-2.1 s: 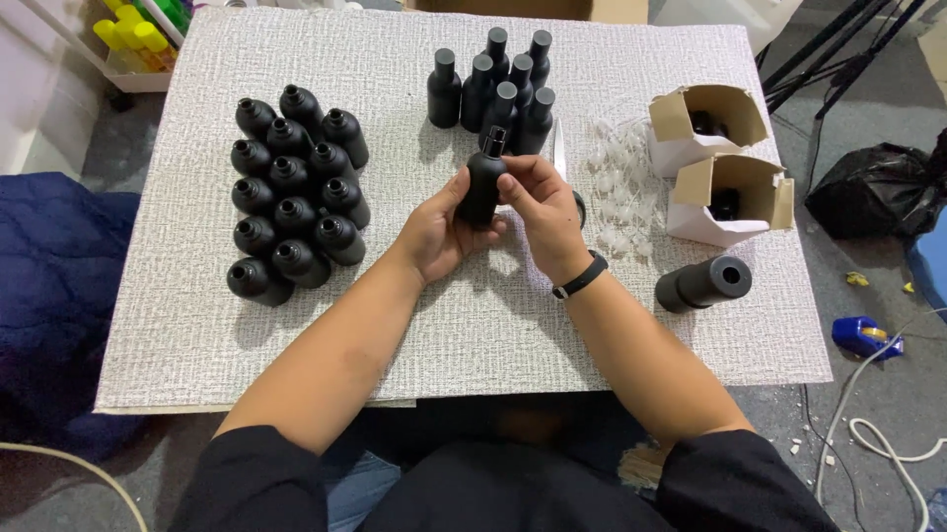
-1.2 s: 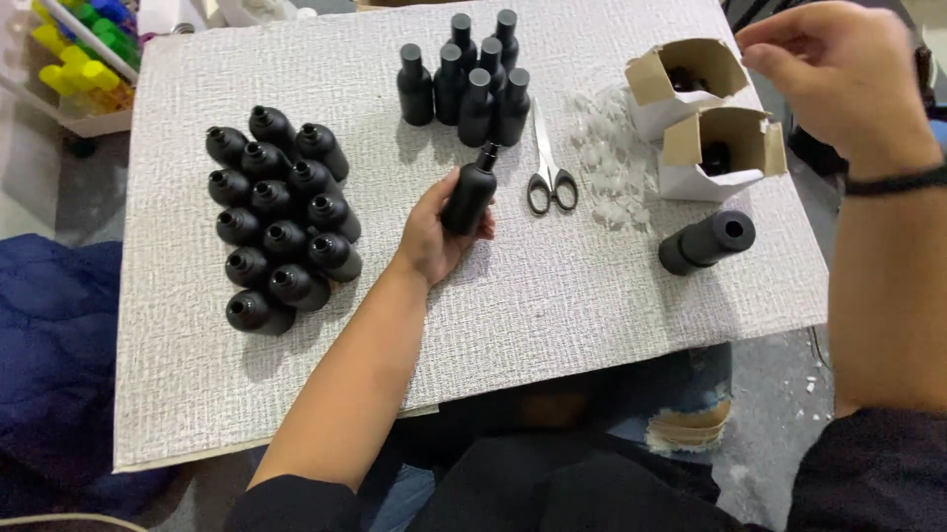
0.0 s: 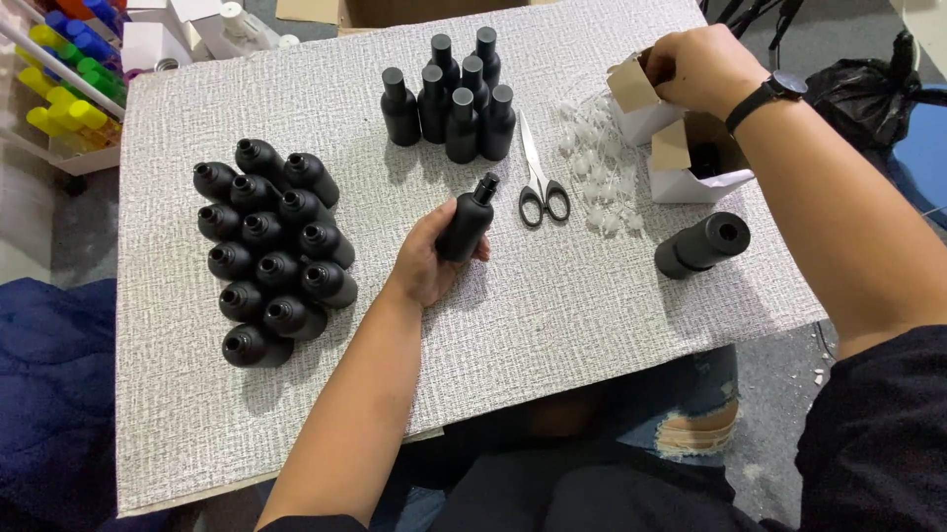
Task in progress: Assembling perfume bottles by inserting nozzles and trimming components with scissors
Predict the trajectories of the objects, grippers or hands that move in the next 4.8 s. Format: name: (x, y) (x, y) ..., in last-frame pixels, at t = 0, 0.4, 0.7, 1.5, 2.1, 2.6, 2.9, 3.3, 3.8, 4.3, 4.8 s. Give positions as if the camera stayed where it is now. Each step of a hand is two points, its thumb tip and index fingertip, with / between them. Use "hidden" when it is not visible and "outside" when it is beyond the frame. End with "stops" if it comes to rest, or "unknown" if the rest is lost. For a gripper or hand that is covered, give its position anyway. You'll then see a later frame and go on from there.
matte black perfume bottle: (465, 226) (466, 225) (467, 224) (456, 217) (448, 200) (448, 200) (445, 201) (442, 204) (436, 213) stops
black bottle cap: hidden hidden hidden (569, 105) (498, 141) (497, 154) (500, 153) (488, 168) (485, 189) (479, 193) (478, 193)
left hand: (452, 202)/(483, 217) (453, 202)/(482, 218) (453, 202)/(484, 217) (438, 196)/(478, 208) (438, 185)/(450, 191) (442, 187)/(446, 195) (451, 191)/(446, 195) (458, 197)/(442, 198) (453, 201)/(439, 212) stops
right hand: (668, 82)/(655, 76) (668, 74)/(651, 64) (665, 74)/(650, 68) (568, 121)/(562, 86) (499, 152)/(501, 117) (493, 167)/(498, 135) (500, 158)/(504, 130) (488, 179)/(486, 148) (483, 200)/(476, 175) (478, 203)/(470, 180) (475, 201)/(468, 181)

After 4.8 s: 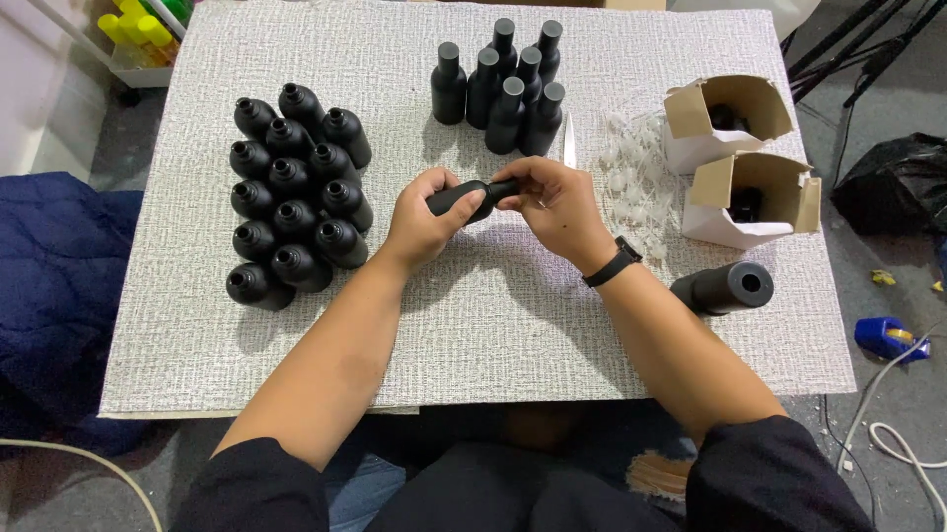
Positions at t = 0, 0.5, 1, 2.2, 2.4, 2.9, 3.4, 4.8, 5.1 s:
matte black perfume bottle: (462, 201) (466, 197) (493, 214) (506, 164) (503, 171) (500, 173) (491, 163) stops
black bottle cap: (505, 188) (506, 179) (543, 195) (530, 121) (510, 123) (510, 126) (470, 115) (460, 122) (445, 132)
left hand: (479, 193)/(464, 203) (478, 184)/(469, 204) (519, 228)/(501, 230) (526, 160)/(513, 166) (513, 170)/(507, 166) (491, 168)/(498, 152) (471, 161)/(472, 147) (477, 164)/(474, 139) (476, 166)/(470, 131)
right hand: (500, 196)/(498, 174) (499, 185)/(498, 163) (515, 172)/(524, 194) (561, 145)/(555, 163) (539, 156)/(539, 169) (513, 170)/(521, 149) (493, 186)/(503, 136) (480, 195)/(512, 147) (480, 198)/(508, 150)

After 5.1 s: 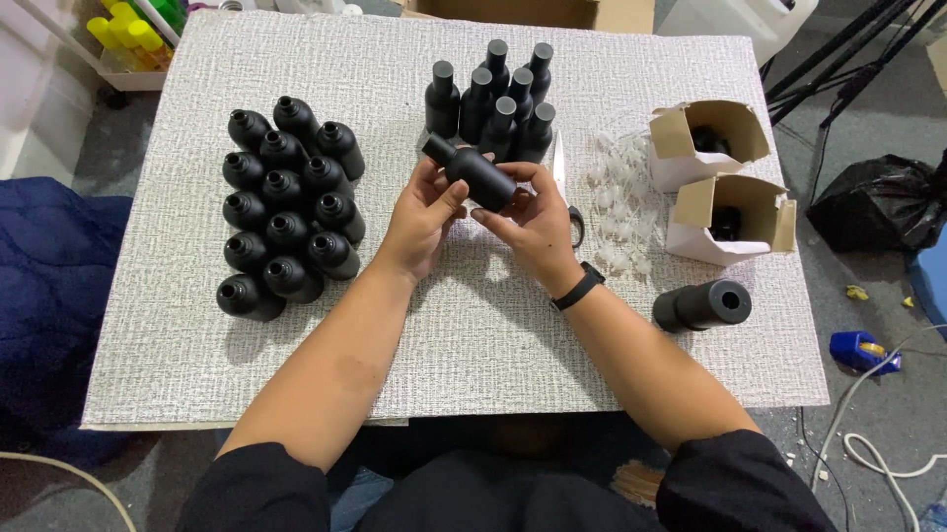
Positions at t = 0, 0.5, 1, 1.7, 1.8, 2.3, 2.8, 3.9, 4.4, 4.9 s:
black bottle cap: (438, 149) (441, 154) (434, 158) (443, 152) (444, 157) (451, 164) (438, 163) (443, 163) (444, 157) (447, 166)
left hand: (468, 182)/(462, 149) (463, 176)/(464, 144) (450, 162)/(458, 139) (454, 164)/(461, 142) (456, 167)/(461, 147) (462, 169)/(465, 151) (450, 168)/(449, 146) (456, 173)/(453, 145) (462, 176)/(461, 149) (462, 181)/(460, 151)
right hand: (472, 214)/(499, 168) (488, 199)/(511, 159) (485, 203)/(501, 161) (481, 208)/(492, 172) (478, 210)/(495, 167) (518, 182)/(524, 155) (511, 187)/(517, 152) (505, 195)/(525, 155) (492, 201)/(517, 174) (516, 181)/(518, 150)

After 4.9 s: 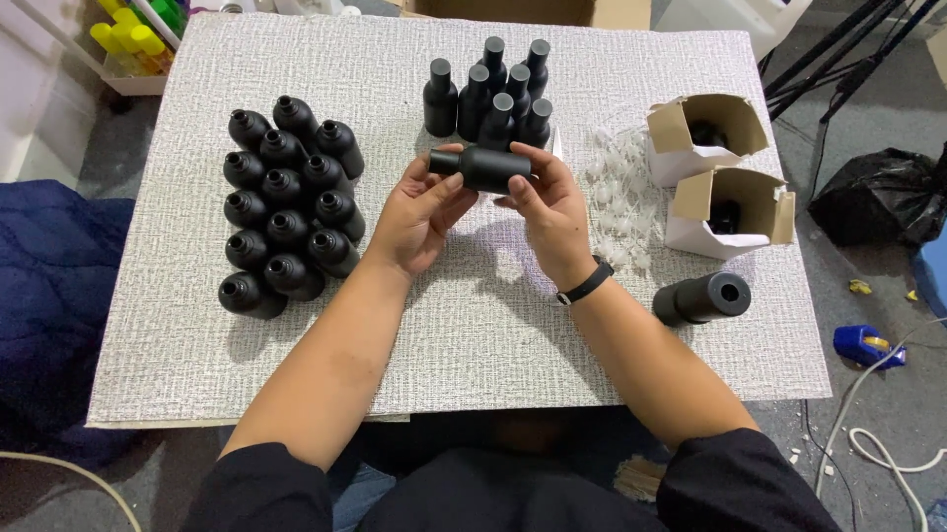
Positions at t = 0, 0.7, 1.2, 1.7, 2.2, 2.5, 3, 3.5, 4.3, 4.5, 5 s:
matte black perfume bottle: (494, 168) (488, 165) (491, 167) (489, 166) (496, 169) (495, 179) (486, 188) (473, 179) (479, 201) (479, 201) (489, 191)
black bottle cap: (444, 163) (438, 160) (443, 159) (440, 166) hidden hidden hidden hidden (500, 162) (516, 174) (523, 184)
left hand: (459, 177)/(456, 148) (452, 169)/(452, 133) (453, 170)/(455, 136) (455, 169)/(457, 138) (469, 175)/(461, 179) (470, 168)/(481, 173) (464, 171)/(490, 178) (479, 183)/(477, 165) (489, 217)/(484, 173) (500, 215)/(495, 171) (494, 195)/(485, 197)
right hand: (513, 176)/(514, 146) (503, 185)/(516, 141) (515, 177)/(524, 157) (509, 185)/(534, 163) (511, 186)/(550, 158) (490, 201)/(525, 172) (483, 210)/(500, 182) (489, 197)/(499, 161) (511, 177)/(505, 157) (510, 182)/(504, 161) (507, 190)/(519, 172)

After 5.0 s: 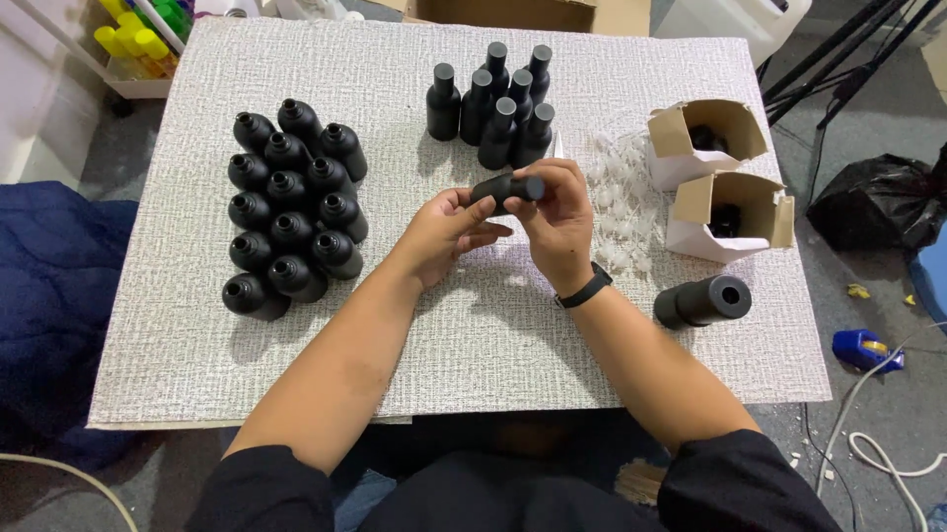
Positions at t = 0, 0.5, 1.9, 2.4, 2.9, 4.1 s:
matte black perfume bottle: (493, 194) (495, 191) (505, 171) (511, 173) (508, 182) (488, 197)
black bottle cap: (527, 188) (498, 210) (475, 204) hidden hidden (482, 147)
left hand: (498, 198)/(489, 200) (478, 182)/(493, 176) (484, 201)/(474, 153) (493, 206)/(487, 173) (487, 185)/(494, 160) (476, 188)/(487, 171)
right hand: (511, 193)/(523, 175) (480, 222)/(492, 189) (472, 220)/(497, 167) (513, 192)/(521, 163) (498, 201)/(517, 158) (491, 211)/(504, 160)

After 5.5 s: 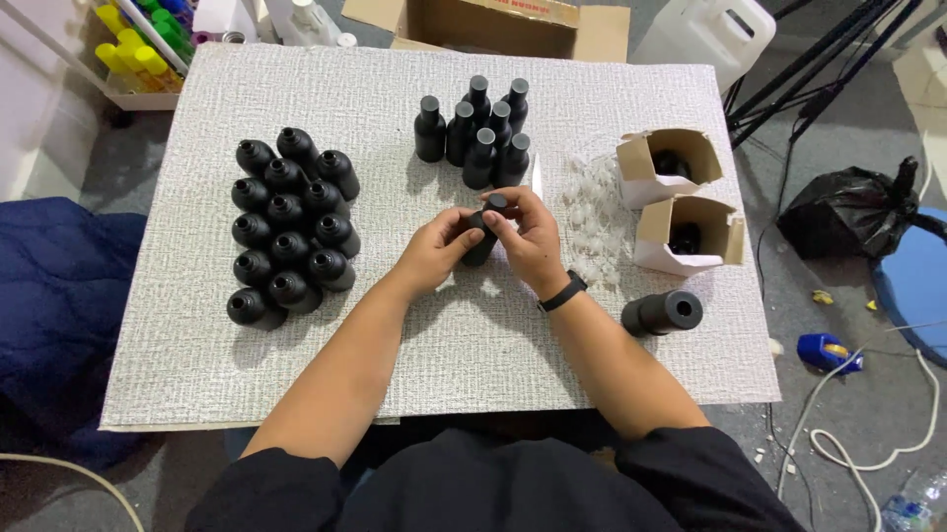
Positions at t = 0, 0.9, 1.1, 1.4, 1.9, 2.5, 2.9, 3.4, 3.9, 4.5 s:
matte black perfume bottle: (479, 241) (443, 195) (440, 180) stops
black bottle cap: (494, 205) (443, 161) (441, 146) (443, 148) stops
clear plastic spray nozzle: hidden hidden hidden hidden hidden hidden hidden hidden (580, 264) (480, 331)
left hand: (483, 230)/(485, 219) (433, 354)/(428, 313) (434, 355)/(428, 313) (433, 356)/(428, 314) (436, 357)/(428, 317) (438, 357)/(429, 317) (437, 357)/(428, 317) (436, 357)/(429, 317) (436, 358)/(429, 318) (467, 300)/(483, 320)
right hand: (485, 211)/(486, 197) (434, 178)/(437, 150) (432, 154)/(438, 135) (440, 160)/(436, 131) (543, 292)/(547, 273) (578, 272)/(596, 272) (579, 266)/(589, 265) (578, 258)/(591, 263) (567, 258)/(583, 260) (481, 339)/(483, 325)

